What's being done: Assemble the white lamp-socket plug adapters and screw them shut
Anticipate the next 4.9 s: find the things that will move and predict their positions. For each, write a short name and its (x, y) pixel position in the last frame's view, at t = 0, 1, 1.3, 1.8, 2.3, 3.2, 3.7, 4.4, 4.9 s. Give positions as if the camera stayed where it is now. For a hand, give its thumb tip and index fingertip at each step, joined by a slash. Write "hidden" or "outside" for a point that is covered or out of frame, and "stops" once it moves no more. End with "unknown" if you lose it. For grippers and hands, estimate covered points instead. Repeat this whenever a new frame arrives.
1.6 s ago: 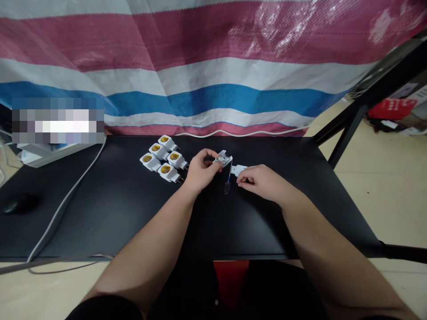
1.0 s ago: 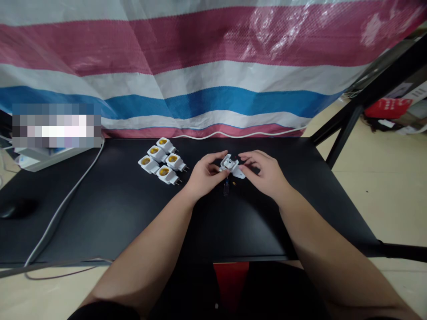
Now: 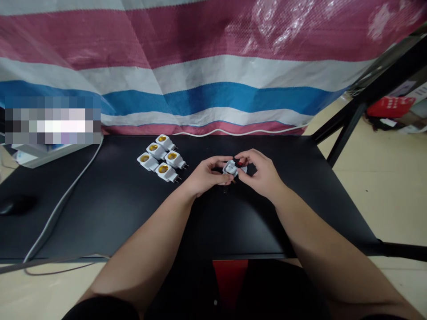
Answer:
white lamp-socket adapter body: (230, 169) (224, 160) (220, 159) (225, 165) (226, 168) (222, 164) (222, 162) (220, 162) (226, 165)
left hand: (234, 179)/(234, 160) (229, 166)/(224, 151) (225, 164)/(220, 151) (227, 169)/(226, 157) (234, 177)/(232, 161) (227, 168)/(226, 156) (224, 166)/(221, 154) (222, 164)/(219, 154) (234, 171)/(229, 160)
right hand: (239, 170)/(235, 163) (239, 164)/(241, 165) (239, 173)/(237, 172) (236, 168)/(234, 167) (236, 168)/(235, 170) (243, 181)/(241, 184) (237, 180)/(234, 179) (238, 175)/(236, 178) (236, 167)/(233, 168)

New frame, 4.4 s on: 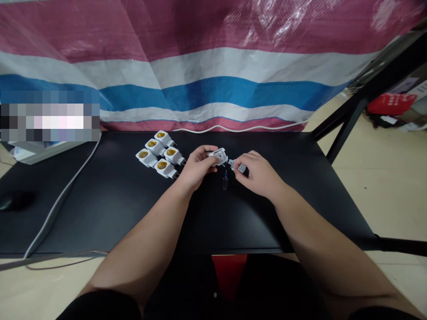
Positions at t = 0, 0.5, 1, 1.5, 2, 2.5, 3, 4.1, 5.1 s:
white lamp-socket adapter body: (219, 157) (225, 161) (227, 162) (227, 162) (228, 161) (228, 163) (228, 164) (220, 158) (225, 163)
left hand: (221, 159)/(218, 150) (233, 166)/(228, 156) (236, 173)/(231, 157) (234, 173)/(231, 157) (235, 169)/(230, 155) (234, 168)/(231, 156) (233, 169)/(231, 156) (222, 160)/(222, 151) (229, 166)/(229, 156)
right hand: (238, 171)/(235, 174) (235, 162)/(232, 164) (236, 165)/(239, 164) (235, 164)/(238, 163) (234, 163)/(238, 162) (232, 163)/(240, 162) (234, 163)/(240, 163) (243, 180)/(241, 179) (230, 165)/(231, 165)

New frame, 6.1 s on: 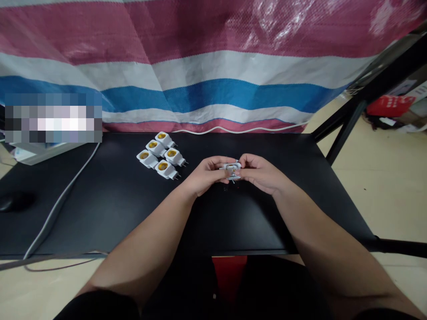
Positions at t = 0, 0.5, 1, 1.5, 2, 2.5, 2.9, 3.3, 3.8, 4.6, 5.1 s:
white lamp-socket adapter body: (232, 171) (228, 162) (225, 159) (224, 161) (225, 163) (228, 164) (231, 166) (226, 163) (221, 161) (226, 164) (227, 165)
white adapter back cover: (237, 169) (237, 169) (237, 169) (237, 169) (237, 169) (237, 169) (237, 169) (237, 169) (239, 166) (230, 160) (229, 161)
left hand: (235, 174)/(236, 163) (229, 164)/(229, 154) (227, 161)/(225, 150) (230, 164)/(227, 152) (233, 168)/(229, 156) (232, 168)/(230, 155) (234, 170)/(233, 158) (235, 174)/(230, 157) (229, 160)/(223, 153) (236, 175)/(230, 160) (237, 176)/(231, 159)
right hand: (232, 174)/(241, 169) (232, 170)/(239, 166) (228, 169)/(234, 166) (231, 166)/(237, 160) (231, 166)/(238, 162) (235, 162)/(241, 163) (235, 164)/(243, 165) (234, 161)/(240, 163) (241, 172)/(238, 165) (235, 169)/(235, 161) (235, 170)/(233, 163)

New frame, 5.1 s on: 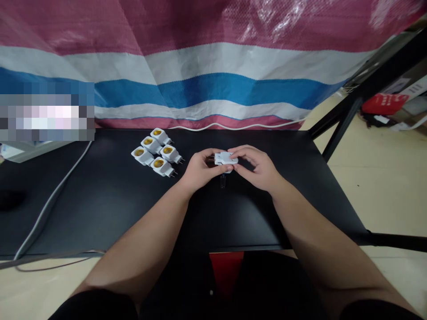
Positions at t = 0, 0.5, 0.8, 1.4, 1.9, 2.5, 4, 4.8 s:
left hand: (234, 173)/(228, 156) (232, 168)/(228, 154) (232, 171)/(229, 153) (233, 174)/(231, 152) (228, 160)/(226, 152) (230, 160)/(226, 156) (231, 158)/(229, 160) (228, 157)/(220, 159)
right hand: (232, 167)/(230, 160) (233, 168)/(232, 161) (233, 164)/(233, 160) (231, 160)/(230, 155) (233, 156)/(233, 152) (233, 156)/(235, 159) (229, 160)/(229, 154) (228, 159)/(232, 155)

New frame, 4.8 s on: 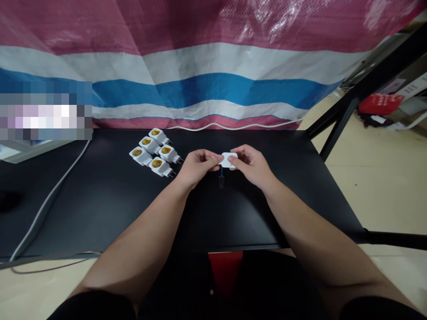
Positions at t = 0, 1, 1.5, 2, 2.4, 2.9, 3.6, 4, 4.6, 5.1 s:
white lamp-socket adapter body: (228, 160) (209, 153) (202, 155) (208, 158) (207, 158) (208, 159) (210, 163) stops
white adapter back cover: (229, 160) (211, 153) (206, 155) (211, 159) (210, 158) (211, 159) (213, 164) stops
small screwdriver with translucent handle: (222, 176) (222, 176) (223, 178) (241, 159) (244, 142) (239, 149) (239, 152) (239, 150) (238, 154) (238, 154)
left hand: (226, 157)/(219, 158) (207, 136)/(210, 144) (203, 137)/(210, 145) (210, 142)/(214, 149) (209, 141)/(215, 149) (209, 144)/(215, 148) (224, 158)/(220, 158) (222, 157)/(218, 159) (224, 157)/(219, 160) (225, 159)/(220, 162)
right hand: (227, 158)/(230, 154) (231, 167)/(221, 163) (227, 176)/(219, 178) (237, 166)/(236, 161) (242, 150)/(249, 147) (236, 155)/(241, 152) (243, 151)/(246, 157) (241, 157)/(244, 156) (243, 149)/(247, 160) (243, 149)/(250, 160)

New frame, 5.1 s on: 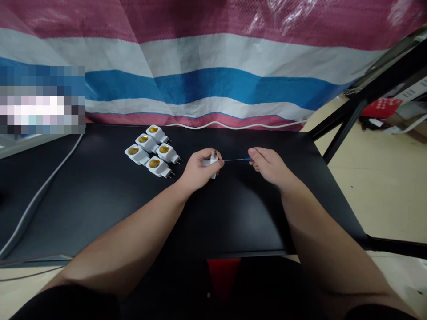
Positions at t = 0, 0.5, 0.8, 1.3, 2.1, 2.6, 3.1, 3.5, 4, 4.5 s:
white adapter back cover: (214, 166) (213, 165) (213, 165) (212, 164) (213, 165) (213, 165) (208, 160) (208, 161) (211, 163) (214, 164)
left hand: (227, 161)/(221, 164) (224, 159)/(219, 161) (224, 159)/(219, 161) (222, 159)/(218, 160) (224, 162)/(220, 162) (224, 160)/(220, 161) (210, 146)/(211, 149) (209, 147)/(211, 149) (215, 149)/(214, 151) (222, 153)/(218, 158)
right hand: (247, 151)/(252, 162) (244, 153)/(250, 164) (244, 155)/(249, 158) (243, 157)/(249, 160) (247, 150)/(253, 163) (246, 153)/(254, 161) (243, 156)/(244, 160) (244, 159)/(243, 159) (244, 160)/(242, 158) (244, 155)/(247, 159)

